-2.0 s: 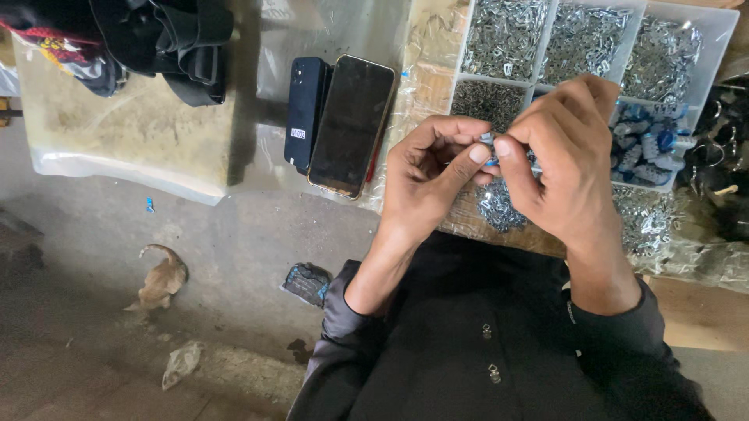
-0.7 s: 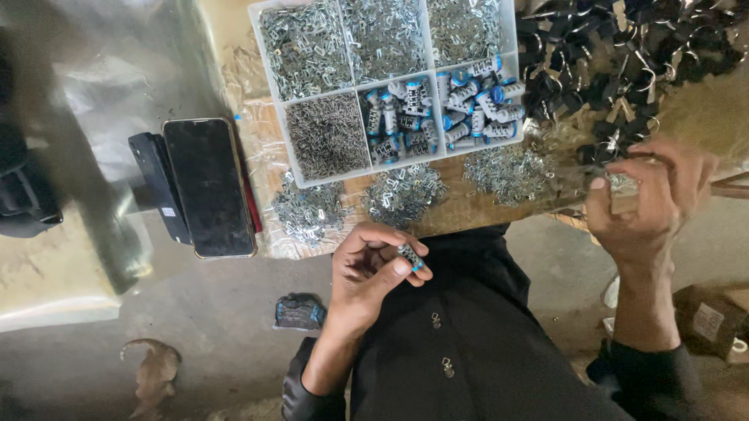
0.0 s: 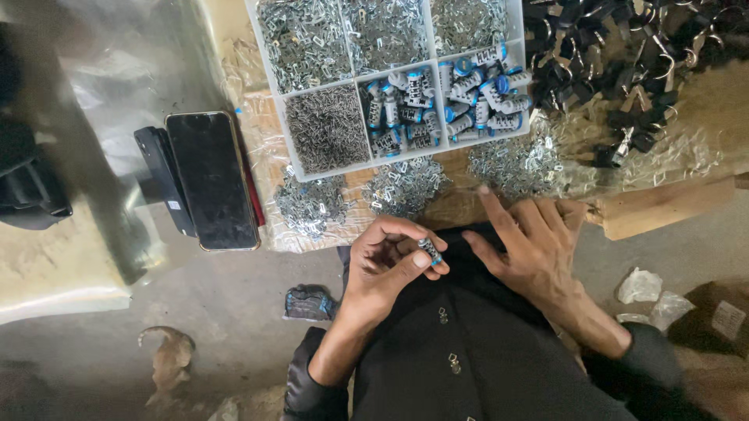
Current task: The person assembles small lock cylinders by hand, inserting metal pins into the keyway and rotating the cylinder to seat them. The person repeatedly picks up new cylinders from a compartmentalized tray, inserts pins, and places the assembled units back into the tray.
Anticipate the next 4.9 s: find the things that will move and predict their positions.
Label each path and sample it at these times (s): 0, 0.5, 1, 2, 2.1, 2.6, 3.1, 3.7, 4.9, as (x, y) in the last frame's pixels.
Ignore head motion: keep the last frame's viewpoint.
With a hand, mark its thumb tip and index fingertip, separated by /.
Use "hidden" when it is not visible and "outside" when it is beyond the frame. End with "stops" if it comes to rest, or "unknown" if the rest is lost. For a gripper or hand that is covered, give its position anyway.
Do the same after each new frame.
grey lock cylinder with blue end: (431, 250) (447, 254) (442, 250) (437, 254) (438, 255) (446, 273) (430, 254) (434, 254) (393, 266)
left hand: (424, 256)/(420, 235) (440, 257)/(440, 240) (442, 253)/(441, 237) (430, 254)/(433, 238) (431, 255)/(434, 239) (445, 278)/(448, 266) (426, 255)/(424, 236) (428, 257)/(431, 238) (393, 269)/(392, 250)
right hand: (471, 236)/(487, 197) (464, 247)/(461, 246) (456, 252)/(458, 251) (442, 252)/(456, 247) (443, 254)/(447, 249) (463, 268)/(472, 234) (471, 227)/(487, 191) (454, 253)/(461, 252) (427, 237)/(426, 219)

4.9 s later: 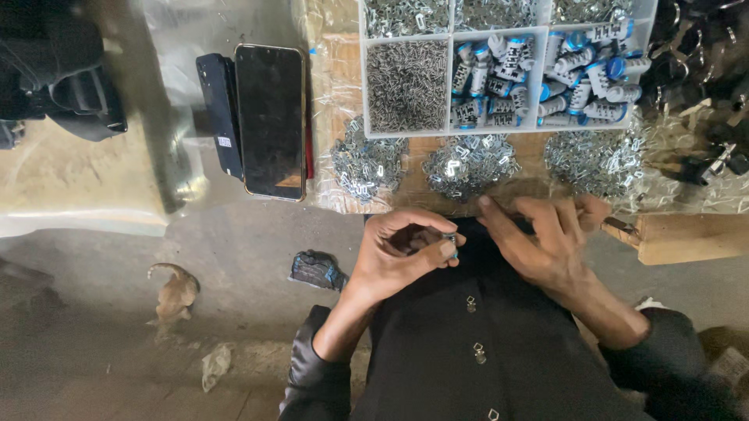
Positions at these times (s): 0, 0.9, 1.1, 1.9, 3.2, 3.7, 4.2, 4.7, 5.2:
grey lock cylinder with blue end: (451, 246) (413, 260) (378, 236) (399, 235) (419, 238) (464, 268) (455, 248) (483, 241) (509, 227)
black-headed keys with metal piece: (723, 163) (723, 163) (723, 163) (723, 163) (723, 163) (723, 163) (723, 193) (641, 231) (554, 270)
left hand: (451, 249)/(452, 229) (412, 258)/(413, 243) (375, 235)/(370, 220) (399, 240)/(400, 219) (413, 240)/(418, 221) (465, 280)/(472, 262) (462, 262)/(444, 249) (480, 257)/(478, 236) (452, 258)/(433, 224)
right hand: (482, 224)/(488, 204) (434, 254)/(430, 210) (399, 229)/(393, 192) (404, 240)/(407, 236) (416, 232)/(424, 227) (601, 234)/(619, 222) (713, 185)/(709, 176) (494, 233)/(490, 208) (663, 262)/(558, 237)

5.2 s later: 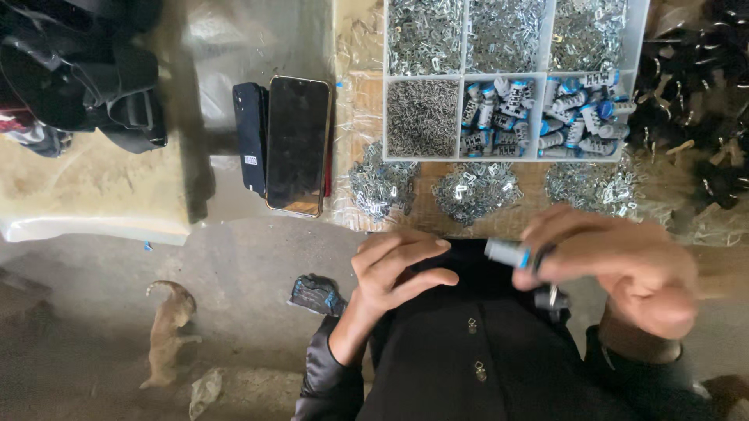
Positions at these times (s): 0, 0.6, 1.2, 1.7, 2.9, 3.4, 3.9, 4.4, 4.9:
grey lock cylinder with blue end: hidden hidden hidden (359, 126) (413, 128) (414, 129) (422, 131) stops
black-headed keys with metal piece: (550, 295) (718, 215) hidden hidden hidden hidden hidden hidden hidden
left hand: (455, 280)/(438, 247) (482, 183)/(478, 162) (510, 87)/(490, 86) (354, 132)/(341, 109) (407, 137)/(405, 109) (414, 140)/(409, 113) stops
right hand: (647, 288)/(553, 263) (701, 206)/(711, 200) (636, 150)/(645, 146) (421, 121)/(442, 116) (423, 107)/(441, 118) (412, 125)/(439, 131) (424, 112)/(447, 125) (426, 114)/(445, 129) (426, 120)/(449, 136)

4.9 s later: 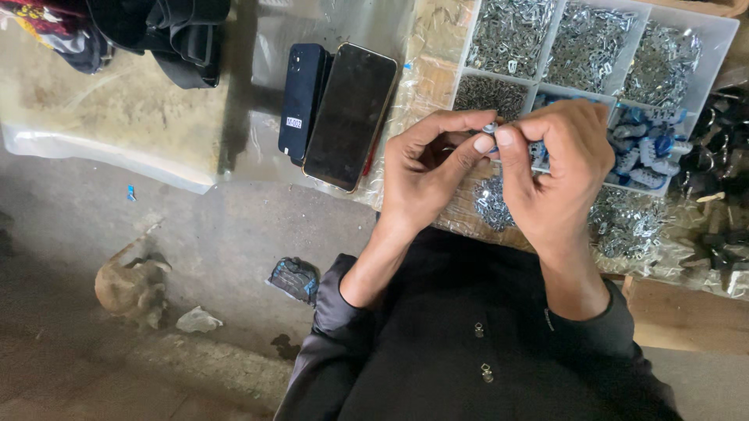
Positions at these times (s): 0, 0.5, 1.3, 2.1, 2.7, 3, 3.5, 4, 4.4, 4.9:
grey lock cylinder with blue end: (491, 137) (490, 136) (488, 146) (452, 130) (490, 128) (493, 132) (492, 133) (490, 129) (496, 131) (499, 131)
left hand: (486, 144)/(486, 118) (479, 140)/(484, 112) (481, 151)/(487, 128) (444, 131)/(446, 107) (479, 138)/(480, 114) (482, 141)/(481, 116) (482, 142)/(484, 114) (486, 141)/(484, 114) (490, 141)/(489, 119) (493, 142)/(493, 120)
right hand: (504, 124)/(520, 144) (515, 119)/(518, 133) (497, 144)/(506, 150) (493, 102)/(511, 112) (517, 119)/(519, 121) (513, 114)/(521, 131) (507, 117)/(521, 130) (495, 125)/(509, 124) (500, 127)/(521, 129) (510, 135)/(524, 134)

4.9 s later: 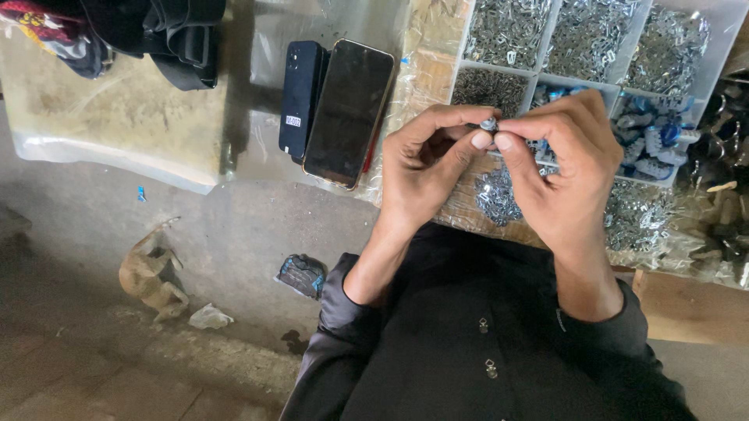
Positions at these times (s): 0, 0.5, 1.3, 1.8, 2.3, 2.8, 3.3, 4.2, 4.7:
grey lock cylinder with blue end: (489, 130) (495, 131) (492, 130) (491, 130) (481, 127) (484, 128) (478, 124) (469, 122) (475, 125)
left hand: (484, 141)/(484, 119) (483, 138)/(483, 117) (484, 138)/(485, 118) (479, 139)/(480, 115) (471, 136)/(470, 111) (471, 134)/(474, 115) (464, 129)/(466, 109) stops
right hand: (500, 134)/(514, 133) (510, 121)/(522, 130) (508, 131)/(515, 127) (507, 125)/(511, 133) (499, 121)/(505, 129) (531, 113)/(533, 132) (489, 112)/(511, 103) (506, 100)/(522, 120) (509, 102)/(534, 141)

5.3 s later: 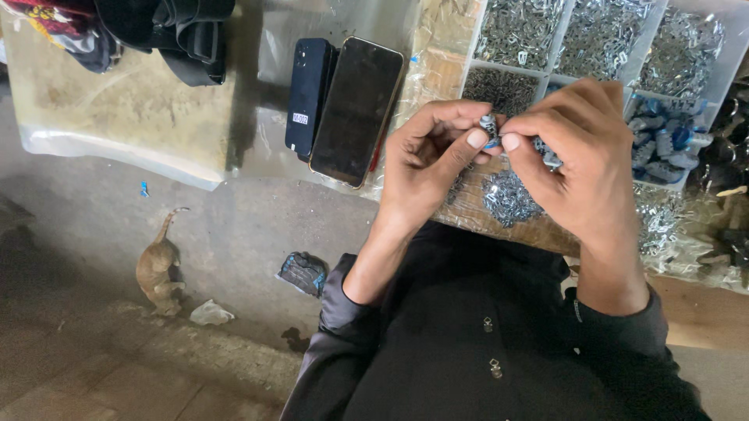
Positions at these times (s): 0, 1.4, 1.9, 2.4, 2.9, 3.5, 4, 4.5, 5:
grey lock cylinder with blue end: (489, 131) (491, 134) (491, 140) (490, 135) (494, 132) (493, 132) (502, 139) (474, 217) (502, 263)
left hand: (478, 138)/(481, 116) (480, 139)/(485, 113) (483, 144)/(486, 121) (479, 138)/(481, 116) (484, 140)/(483, 118) (481, 138)/(482, 117) (489, 143)/(493, 126) (467, 218)/(464, 197) (493, 263)/(494, 244)
right hand: (504, 133)/(510, 131) (507, 127)/(516, 135) (500, 149)/(522, 147) (518, 122)/(530, 121) (511, 116)/(516, 121) (511, 121)/(513, 128) (608, 153)/(626, 153) (722, 264)/(740, 259) (681, 266)/(684, 263)

